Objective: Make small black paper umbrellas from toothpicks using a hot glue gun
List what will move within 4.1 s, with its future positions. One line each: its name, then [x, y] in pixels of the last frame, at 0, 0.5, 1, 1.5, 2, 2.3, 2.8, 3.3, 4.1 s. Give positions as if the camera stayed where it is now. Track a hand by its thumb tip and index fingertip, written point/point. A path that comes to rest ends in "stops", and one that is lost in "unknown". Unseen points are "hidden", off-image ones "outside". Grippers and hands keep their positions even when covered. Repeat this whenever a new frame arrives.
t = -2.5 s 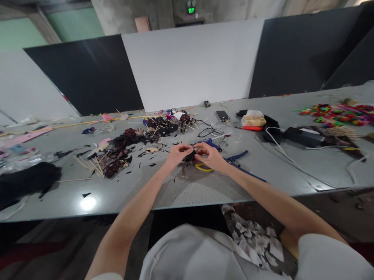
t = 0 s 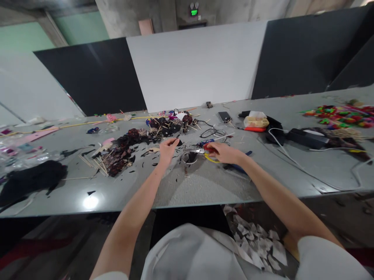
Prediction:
small black paper piece: [178, 142] [185, 146] stops
left hand: [179, 140]/[178, 139] [186, 143]/[186, 143] stops
right hand: [209, 155]/[205, 151] [204, 151]/[208, 144] [205, 150]/[210, 146] [206, 152]/[212, 149] stops

